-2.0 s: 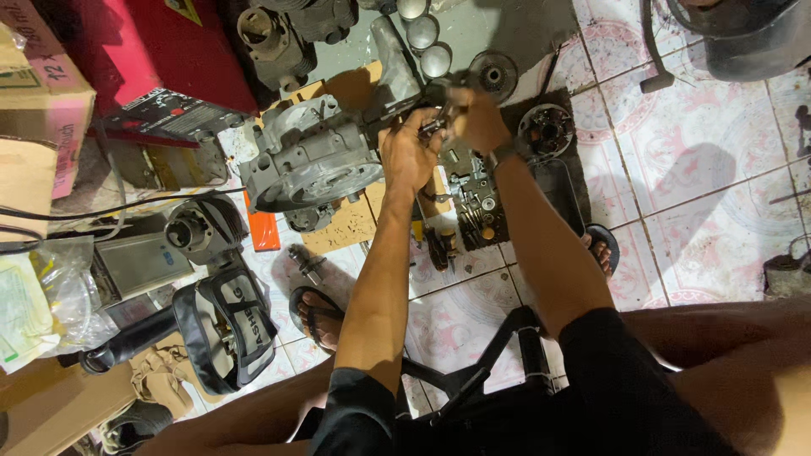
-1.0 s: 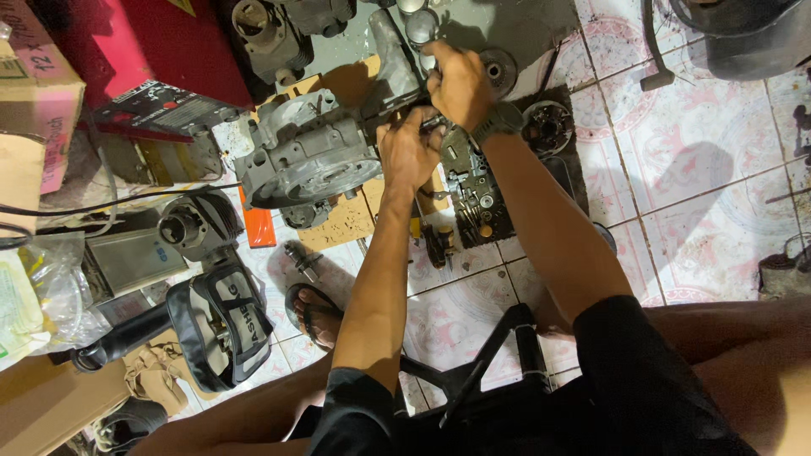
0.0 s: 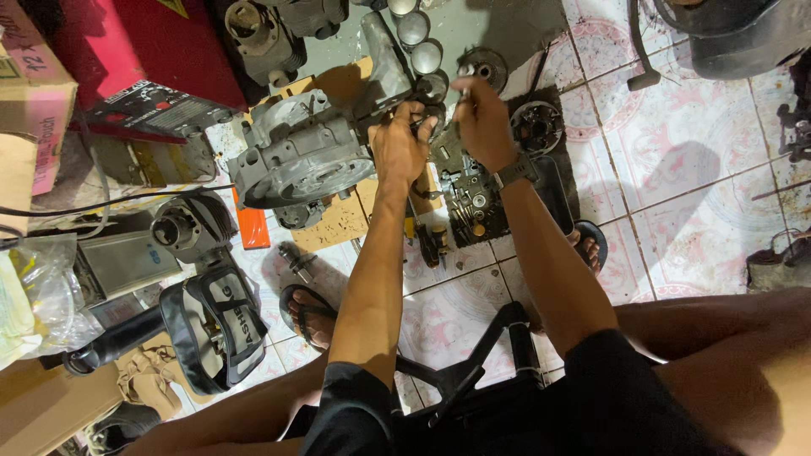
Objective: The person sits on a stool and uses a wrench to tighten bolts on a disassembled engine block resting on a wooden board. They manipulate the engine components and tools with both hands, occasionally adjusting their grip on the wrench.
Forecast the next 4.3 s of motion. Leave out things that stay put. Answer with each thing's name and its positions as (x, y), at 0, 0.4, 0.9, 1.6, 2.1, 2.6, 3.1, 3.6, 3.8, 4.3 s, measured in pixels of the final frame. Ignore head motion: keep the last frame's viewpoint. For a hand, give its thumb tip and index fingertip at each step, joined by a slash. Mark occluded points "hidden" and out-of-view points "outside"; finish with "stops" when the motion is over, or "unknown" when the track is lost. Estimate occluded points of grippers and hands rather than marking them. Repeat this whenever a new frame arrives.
silver open-ended wrench: (461, 94) (487, 94) (490, 97) (491, 98) (483, 93) (455, 115) stops
left hand: (437, 120)/(422, 110) (437, 117)/(422, 109) (431, 123)/(421, 109) (431, 125)/(424, 115) (441, 125)/(428, 119) (426, 131)/(423, 120) (424, 133)/(422, 119) stops
right hand: (467, 97)/(452, 90) (496, 82)/(499, 73) (505, 87)/(514, 87) (503, 90)/(523, 74) (468, 106)/(464, 114) (434, 114)/(437, 127) (441, 118)/(442, 121) (433, 128)/(427, 117) (435, 115)/(439, 128) (437, 116)/(437, 124)

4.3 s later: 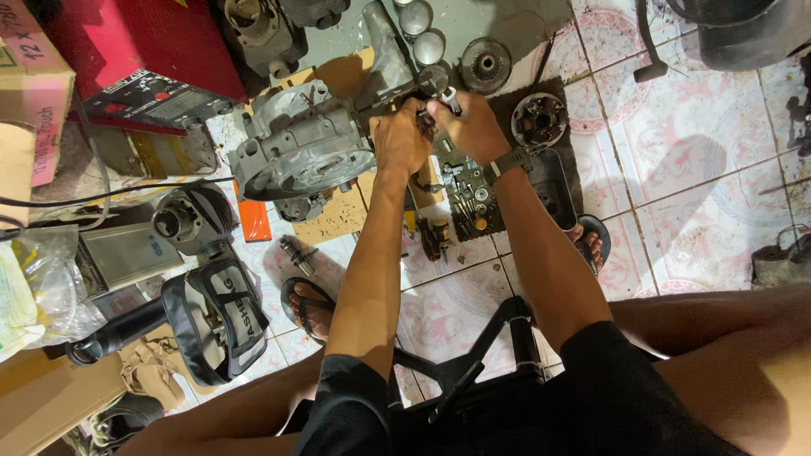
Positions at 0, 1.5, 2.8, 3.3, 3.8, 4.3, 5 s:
silver open-ended wrench: (454, 106) (455, 101) (459, 101) (474, 99) (478, 139) (481, 118) (423, 190)
left hand: (424, 131)/(422, 117) (417, 140)/(421, 114) (416, 137)/(418, 112) (425, 134)/(422, 111) (428, 134)/(426, 117) (427, 136)/(426, 108) (394, 243)/(390, 236)
right hand: (439, 108)/(439, 116) (433, 113)/(429, 110) (436, 111)/(431, 106) (443, 106)/(456, 108) (454, 153)/(455, 146) (482, 128)/(482, 118) (425, 201)/(422, 194)

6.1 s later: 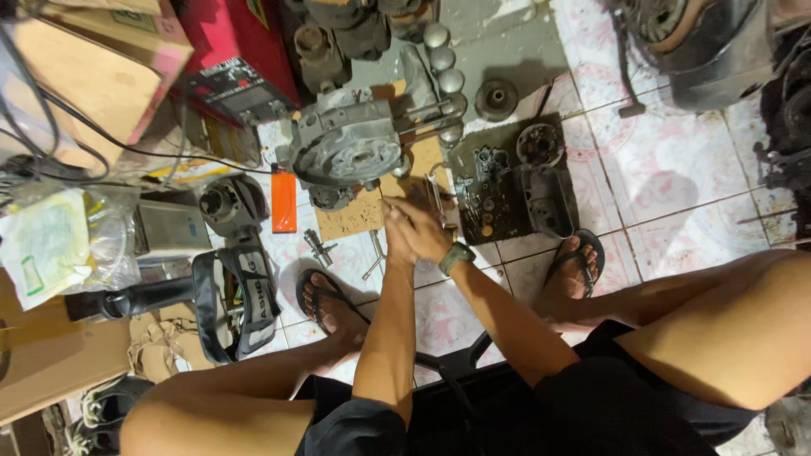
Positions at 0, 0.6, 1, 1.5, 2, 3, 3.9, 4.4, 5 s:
silver open-ended wrench: (437, 196) (457, 200) (433, 185) (440, 168) (495, 91) (457, 76) (478, 96) (461, 92) (457, 87)
left hand: (391, 192)/(417, 197) (391, 191)/(397, 193) (406, 89)/(410, 83) (398, 111)/(385, 117) (391, 105)/(385, 117) (386, 106)/(382, 124) (387, 105)/(386, 119) (387, 109)/(387, 122) (433, 144)/(423, 108)
right hand: (391, 212)/(380, 201) (455, 203)/(452, 202) (448, 187)/(442, 191) (463, 181)/(458, 188) (487, 97)/(500, 78) (451, 72)/(451, 73) (467, 113)/(476, 120) (444, 97)/(451, 109) (447, 97)/(443, 94)

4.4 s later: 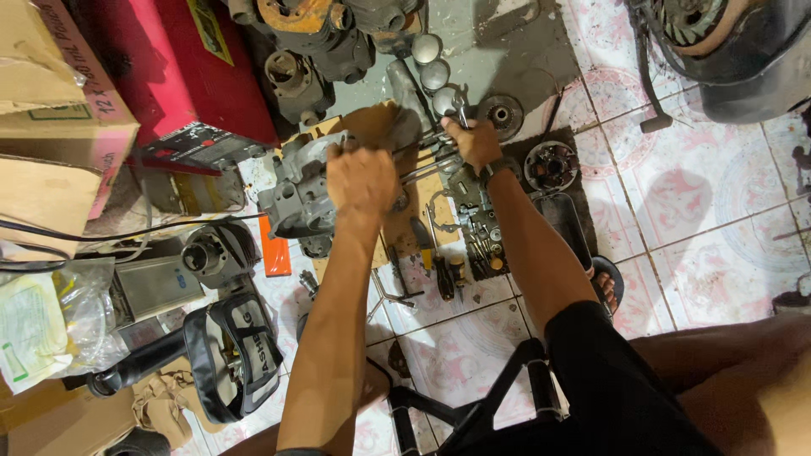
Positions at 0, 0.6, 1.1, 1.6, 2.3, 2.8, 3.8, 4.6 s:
left hand: (377, 167)/(378, 180) (433, 188)/(418, 148) (435, 199)/(420, 158) (430, 205)/(420, 157) (433, 209)/(421, 155) (438, 213)/(422, 155) stops

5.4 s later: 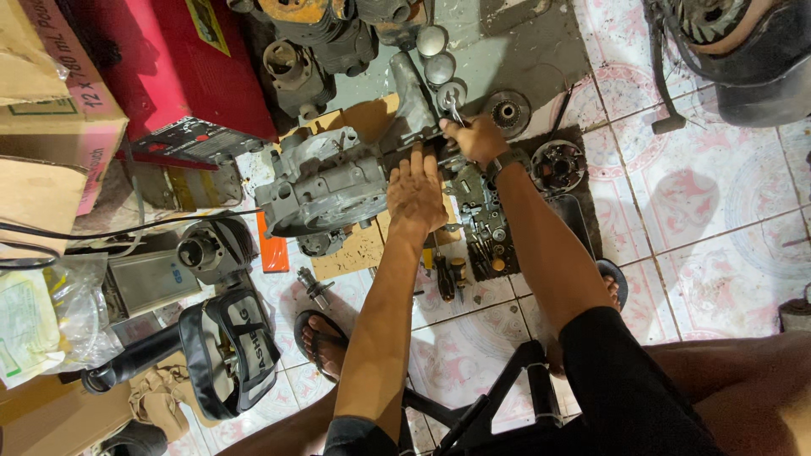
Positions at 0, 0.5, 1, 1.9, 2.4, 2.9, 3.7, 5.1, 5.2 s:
silver open-ended wrench: (456, 115) (457, 111) (455, 114) (492, 143) (472, 182) (463, 188) (472, 177) (450, 322) (448, 324)
left hand: (443, 217)/(428, 154) (444, 218)/(428, 155) (444, 219)/(427, 157) (445, 218)/(427, 156) (440, 219)/(425, 157) (445, 215)/(421, 160) (443, 213)/(416, 159) (434, 329)/(441, 317) (437, 332)/(439, 315)
right hand: (442, 125)/(446, 139) (443, 122)/(455, 117) (443, 126)/(441, 125) (490, 151)/(499, 151) (479, 197)/(477, 184) (482, 189)/(484, 198) (464, 193)/(482, 171) (445, 313)/(444, 307) (446, 317)/(443, 309)

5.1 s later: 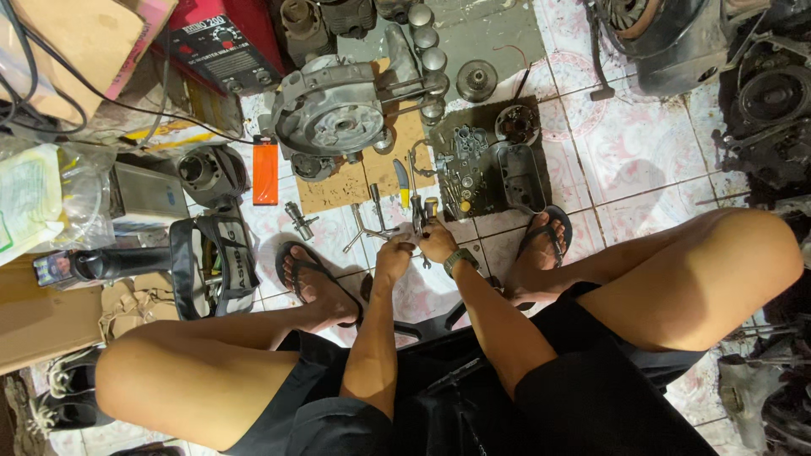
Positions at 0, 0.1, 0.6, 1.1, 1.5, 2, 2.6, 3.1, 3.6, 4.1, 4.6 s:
silver open-ended wrench: (423, 247) (421, 249) (423, 258) (418, 258) (416, 260) hidden hidden hidden hidden (403, 265) (403, 265)
left hand: (409, 244)/(415, 239) (412, 245)/(414, 236) (412, 253)/(410, 247) (403, 257)/(402, 254) (386, 246)/(387, 246) (295, 183)/(294, 184) (293, 164)/(291, 164) stops
right hand: (419, 237)/(418, 236) (420, 240)/(417, 237) (417, 253)/(417, 250) (417, 258)/(417, 255) (416, 256)/(419, 255) (345, 182)/(346, 185) (337, 161)/(338, 164) stops

